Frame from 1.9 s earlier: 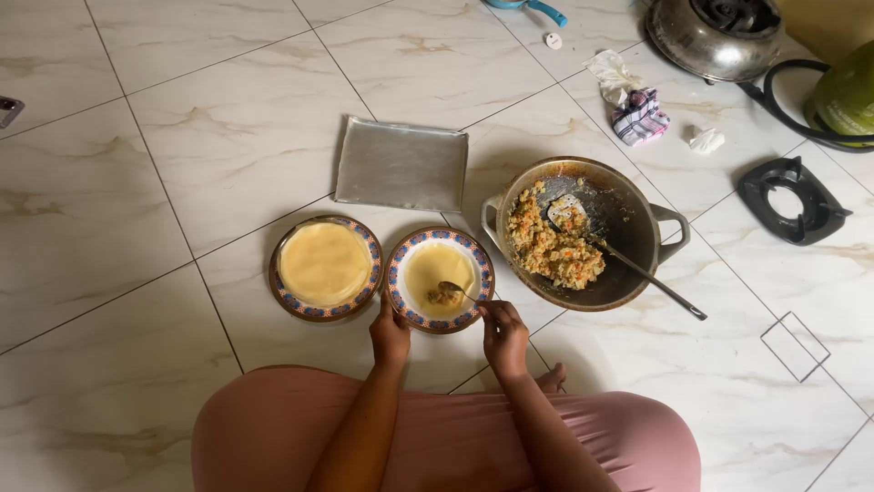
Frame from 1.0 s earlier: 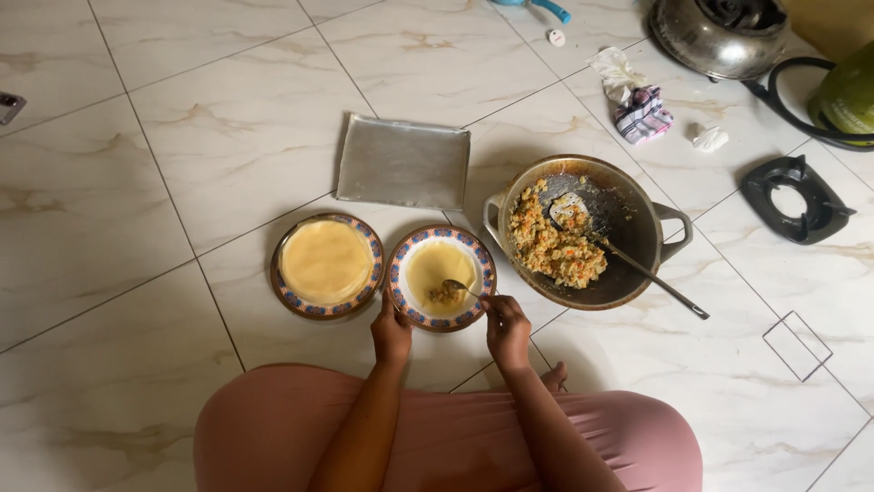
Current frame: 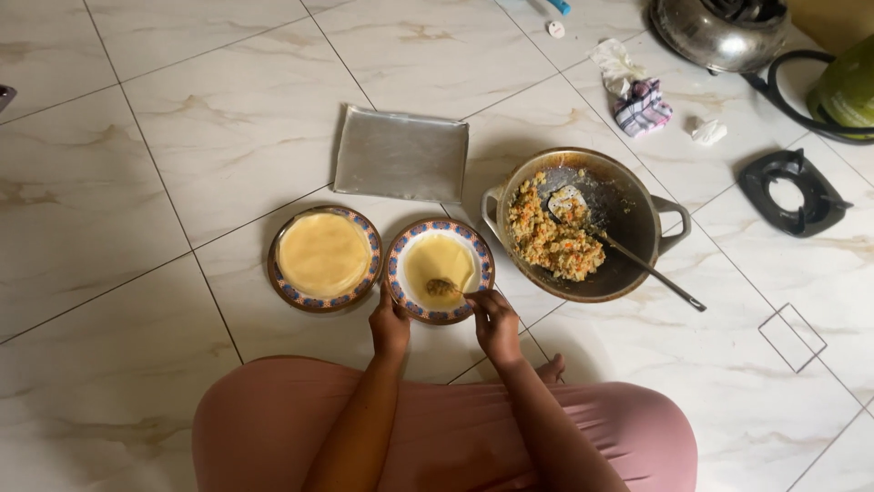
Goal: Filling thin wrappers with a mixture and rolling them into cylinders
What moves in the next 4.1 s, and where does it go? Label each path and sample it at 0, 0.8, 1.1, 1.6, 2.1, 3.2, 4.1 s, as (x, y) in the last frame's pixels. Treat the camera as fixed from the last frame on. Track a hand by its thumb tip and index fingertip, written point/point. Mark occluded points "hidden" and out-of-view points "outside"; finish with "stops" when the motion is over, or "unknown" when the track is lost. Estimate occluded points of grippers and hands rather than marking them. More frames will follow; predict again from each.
small metal spoon: (463, 294) (464, 294) (491, 283) (585, 270) (573, 278) stops
left hand: (404, 308)/(386, 284) (405, 304)/(388, 281) (403, 304)/(387, 280) (403, 302)/(387, 279) (405, 299)/(386, 275) (446, 322)/(448, 302) (470, 320)/(461, 285)
right hand: (468, 299)/(466, 297) (471, 304)/(471, 306) (535, 290)/(525, 293) (574, 280)/(570, 269) (456, 303)/(459, 307) (450, 285)/(454, 284) (474, 280)/(479, 269)

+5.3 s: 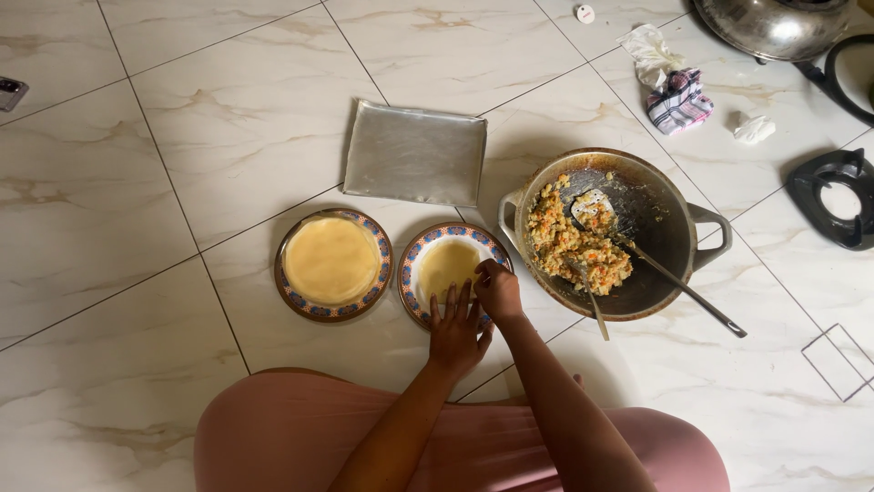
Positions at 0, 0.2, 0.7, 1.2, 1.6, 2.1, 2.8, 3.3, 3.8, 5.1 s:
thin yellow wrapper with filling: (449, 275) (450, 272) (449, 273) (449, 274) (450, 273) (454, 272) (455, 273) (453, 274) (456, 275) (453, 293)
white plate with patterned rim: (455, 277) (455, 277) (455, 277) (455, 277) (455, 277) (455, 277) (455, 277) (455, 277) (455, 277) (456, 297)
left hand: (491, 326)/(480, 296) (487, 331)/(482, 303) (487, 334)/(480, 305) (488, 334)/(483, 306) (488, 334)/(483, 306) (485, 336)/(481, 310) (488, 339)/(483, 313) (489, 339)/(488, 311) (487, 336)/(486, 309) (493, 344)/(484, 312)
right hand: (482, 281)/(478, 275) (482, 279)/(477, 271) (481, 285)/(472, 277) (477, 292)/(470, 267) (481, 273)/(469, 263) (492, 280)/(492, 284) (485, 278)/(484, 278) (481, 280)/(479, 278) (499, 285)/(494, 275) (488, 287)/(492, 290)

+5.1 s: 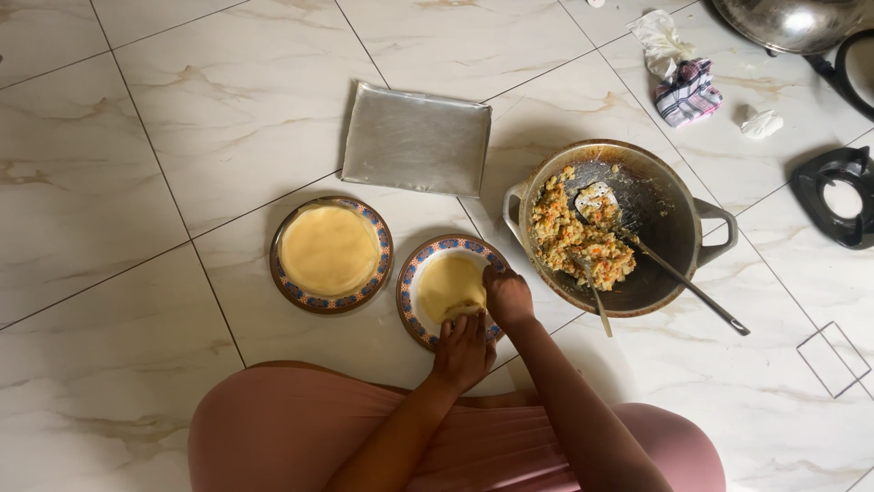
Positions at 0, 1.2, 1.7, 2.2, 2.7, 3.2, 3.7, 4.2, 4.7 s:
left hand: (491, 341)/(483, 309) (489, 336)/(478, 307) (488, 336)/(479, 309) (418, 309)/(427, 296) (421, 295)/(421, 298) (416, 289)/(416, 294) (418, 290)/(422, 292) (423, 287)/(426, 285) (423, 294)/(424, 278)
right hand: (486, 283)/(491, 285) (480, 295)/(470, 282) (483, 286)/(472, 285) (465, 335)/(456, 326) (453, 328)/(439, 318) stops

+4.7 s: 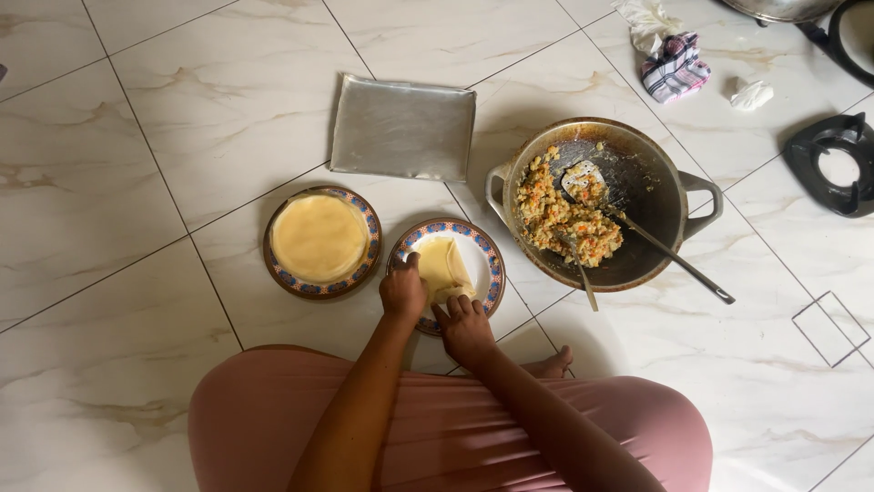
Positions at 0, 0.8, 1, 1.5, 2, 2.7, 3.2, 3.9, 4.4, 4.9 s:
left hand: (415, 279)/(415, 263) (431, 270)/(427, 256) (430, 267)/(430, 252) (414, 282)/(422, 276) (435, 311)/(432, 299) (425, 293)/(433, 290) (418, 285)/(428, 275) (438, 303)/(432, 274) (432, 308)/(430, 276) (438, 305)/(434, 284)
right hand: (442, 317)/(433, 303) (444, 316)/(432, 303) (449, 315)/(435, 303) (482, 294)/(473, 284) (465, 291)/(468, 294) (471, 288)/(469, 286) (459, 270)/(457, 270) (467, 300)/(464, 282) (466, 308)/(471, 298) (458, 301)/(455, 285)

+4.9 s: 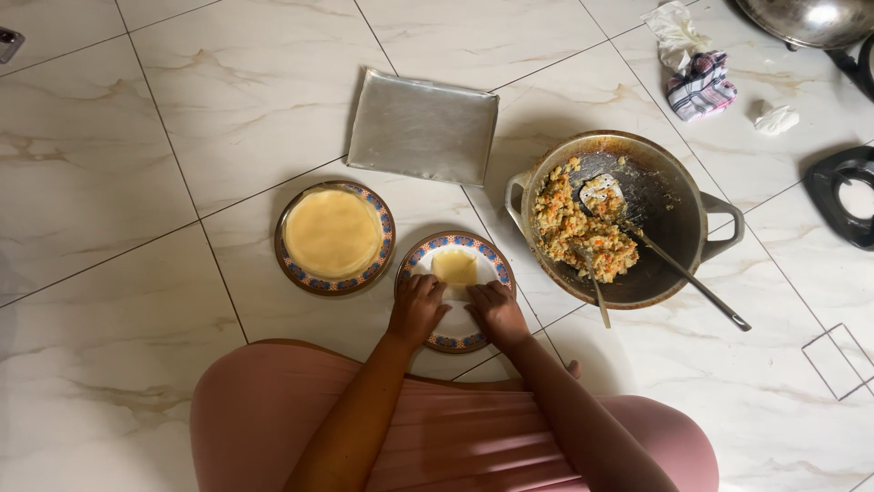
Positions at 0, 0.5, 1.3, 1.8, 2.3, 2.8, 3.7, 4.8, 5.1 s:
thin yellow wrapper with filling: (455, 275) (456, 274) (454, 269) (455, 268) (453, 266) (449, 266) (449, 260) stops
left hand: (447, 307)/(445, 286) (443, 303)/(442, 282) (439, 277)/(442, 274) (440, 280)/(442, 270) (440, 279)/(442, 266) (438, 280)/(440, 265) (436, 268)/(438, 259) (440, 261)/(442, 266) (451, 253)/(439, 258)
right hand: (468, 305)/(466, 288) (473, 293)/(470, 281) (468, 289)/(466, 276) (466, 285)/(466, 268) (462, 282)/(463, 265) (458, 279)/(462, 264) (458, 270)/(462, 259) (453, 270)/(459, 253) (453, 276)/(459, 261)

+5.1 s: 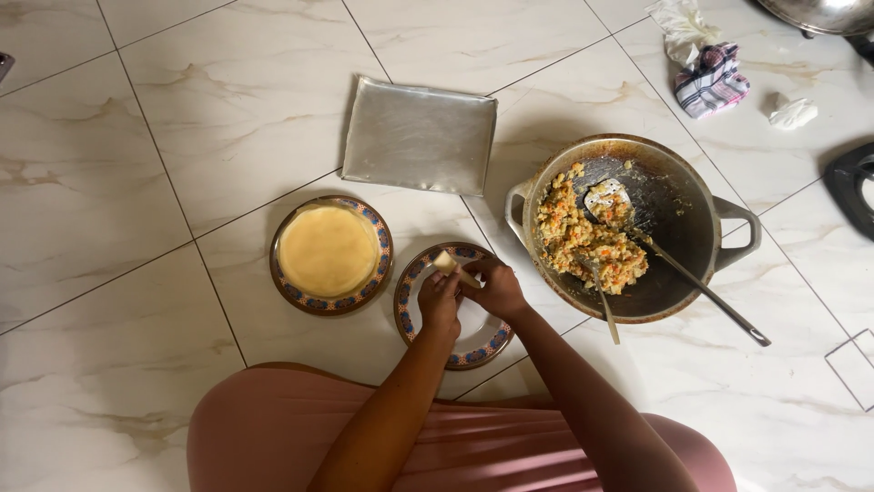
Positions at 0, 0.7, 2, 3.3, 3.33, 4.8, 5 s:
thin yellow wrapper with filling: (455, 268) (475, 182) (490, 164) (472, 178) stops
plain thin yellow wrapper: (328, 250) (328, 250) (328, 250) (344, 248) (344, 248) (392, 280) (415, 293)
left hand: (458, 264)/(445, 267) (470, 190)/(458, 178) (479, 180)/(473, 162) (302, 226)/(300, 215) (302, 226)/(302, 217) (390, 258)/(396, 248) (405, 261)/(411, 251)
right hand: (460, 287)/(466, 271) (484, 335)/(481, 311) (479, 337)/(475, 313) (490, 347)/(483, 330) (490, 347)/(483, 330) (414, 290)/(430, 253) (447, 294)/(442, 290)

